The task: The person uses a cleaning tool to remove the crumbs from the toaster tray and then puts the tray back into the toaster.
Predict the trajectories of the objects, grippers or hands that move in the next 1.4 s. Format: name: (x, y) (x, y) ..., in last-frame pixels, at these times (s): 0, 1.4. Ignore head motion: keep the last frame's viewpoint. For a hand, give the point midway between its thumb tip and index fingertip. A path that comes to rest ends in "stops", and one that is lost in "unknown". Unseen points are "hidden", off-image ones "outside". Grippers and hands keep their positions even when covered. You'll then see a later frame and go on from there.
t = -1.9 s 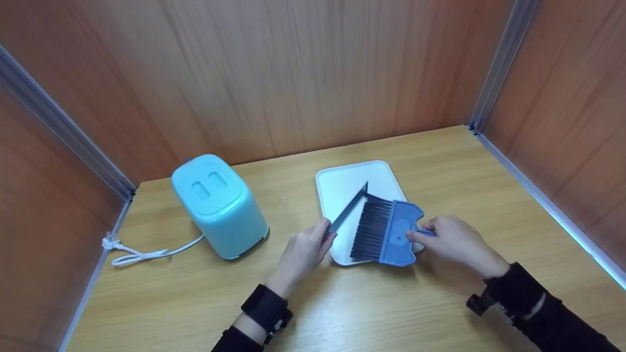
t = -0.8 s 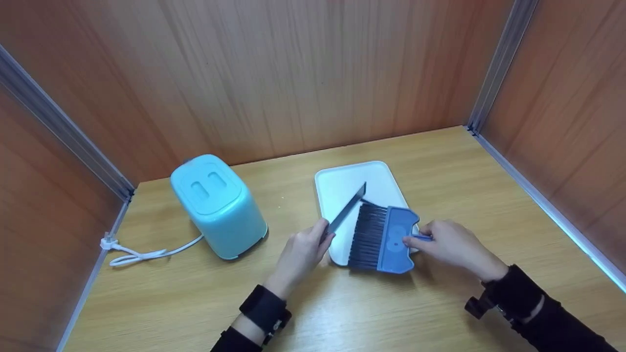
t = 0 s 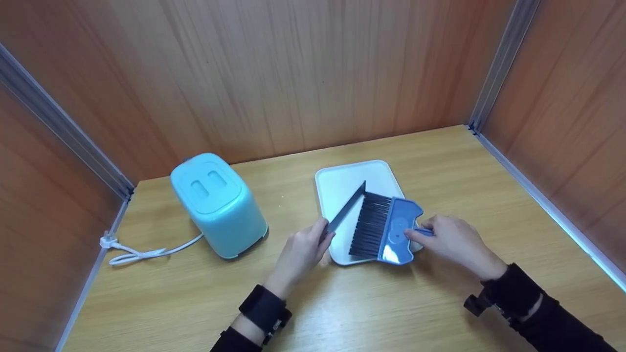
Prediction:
blue hand brush with black bristles: (388, 229) (401, 226)
right hand: (414, 240) (428, 237)

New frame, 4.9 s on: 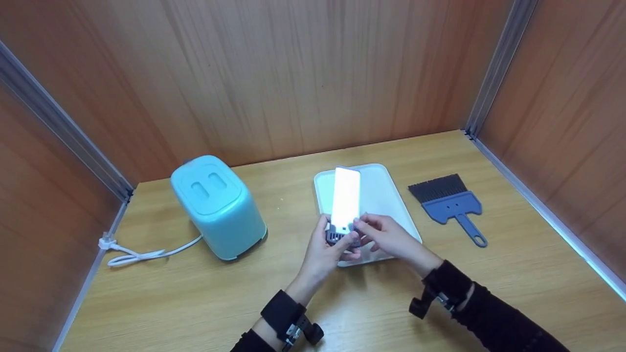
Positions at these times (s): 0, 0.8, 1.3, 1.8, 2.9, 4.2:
metal toaster crumb tray: hidden (343, 207) (339, 213) (323, 232) (277, 273) (261, 269)

